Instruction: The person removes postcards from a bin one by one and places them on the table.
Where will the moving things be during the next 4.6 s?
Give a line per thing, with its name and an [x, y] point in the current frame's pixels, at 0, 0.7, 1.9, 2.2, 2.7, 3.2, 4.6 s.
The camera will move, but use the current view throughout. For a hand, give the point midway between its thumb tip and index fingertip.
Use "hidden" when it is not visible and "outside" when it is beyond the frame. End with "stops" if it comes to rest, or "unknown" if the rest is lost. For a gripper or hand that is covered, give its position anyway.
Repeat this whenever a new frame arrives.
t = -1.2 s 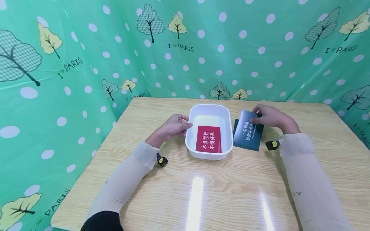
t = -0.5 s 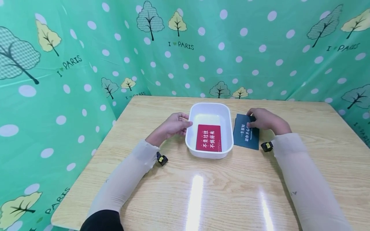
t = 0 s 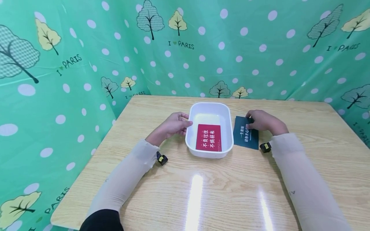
right hand: [245, 122] [245, 123] [225, 108] [219, 113] [210, 123] [207, 131] [206, 133]

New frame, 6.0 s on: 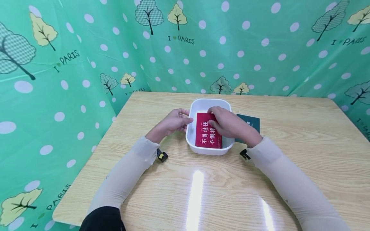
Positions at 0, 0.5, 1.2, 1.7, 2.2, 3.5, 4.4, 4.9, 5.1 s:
red postcard with white text: [209, 130] [211, 130] [218, 116] [231, 103] [250, 99] [250, 123] [247, 128] stops
right hand: [207, 119] [209, 115] [221, 99] [241, 85] [263, 79] [252, 105] [246, 118] stops

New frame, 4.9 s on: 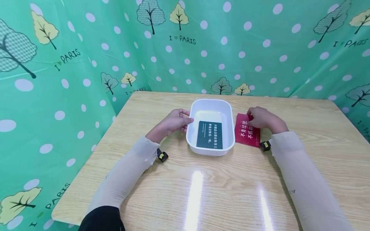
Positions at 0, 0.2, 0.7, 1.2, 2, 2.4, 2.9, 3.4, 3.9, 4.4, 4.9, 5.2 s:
dark green postcard with long white text lines: [210, 135] [210, 135] [210, 135] [210, 135] [210, 135] [210, 135] [210, 135] [211, 135] [211, 134] [211, 132] [214, 130] [216, 125]
right hand: [246, 120] [246, 120] [245, 121] [243, 116] [219, 109] [212, 117] [207, 128] [208, 131] [208, 130] [209, 126] [213, 116] [217, 108]

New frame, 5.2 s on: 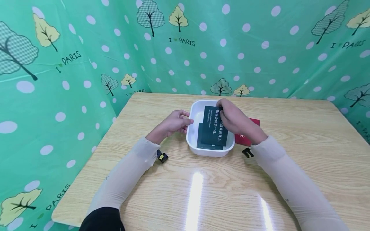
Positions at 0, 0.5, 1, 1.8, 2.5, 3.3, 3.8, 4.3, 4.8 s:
dark green postcard with long white text lines: [215, 126] [223, 112] [243, 99] [255, 115] [251, 127] [248, 132] stops
right hand: [217, 109] [231, 94] [257, 80] [263, 95] [251, 112] [244, 120] [247, 120] stops

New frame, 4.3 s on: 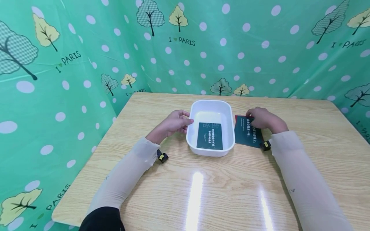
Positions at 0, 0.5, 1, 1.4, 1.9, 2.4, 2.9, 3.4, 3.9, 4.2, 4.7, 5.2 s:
dark green postcard with text and corner patterns: [210, 136] [210, 136] [210, 136] [210, 136] [210, 136] [210, 136] [210, 136] [210, 136] [210, 134] [210, 133] [210, 131] [211, 128]
right hand: [248, 120] [247, 118] [234, 106] [221, 109] [212, 118] [209, 128] [209, 132] [208, 132] [208, 129] [208, 126] [208, 117] [212, 110]

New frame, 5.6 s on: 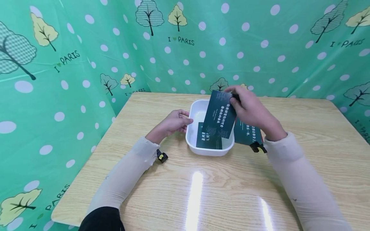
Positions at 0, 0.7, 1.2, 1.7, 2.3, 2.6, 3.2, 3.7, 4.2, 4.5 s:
dark green postcard with text and corner patterns: [220, 114] [251, 95] [261, 101] [258, 113] [252, 124] [250, 127] [249, 129] stops
right hand: [227, 94] [265, 75] [275, 80] [266, 91] [255, 105] [249, 112] [247, 116] stops

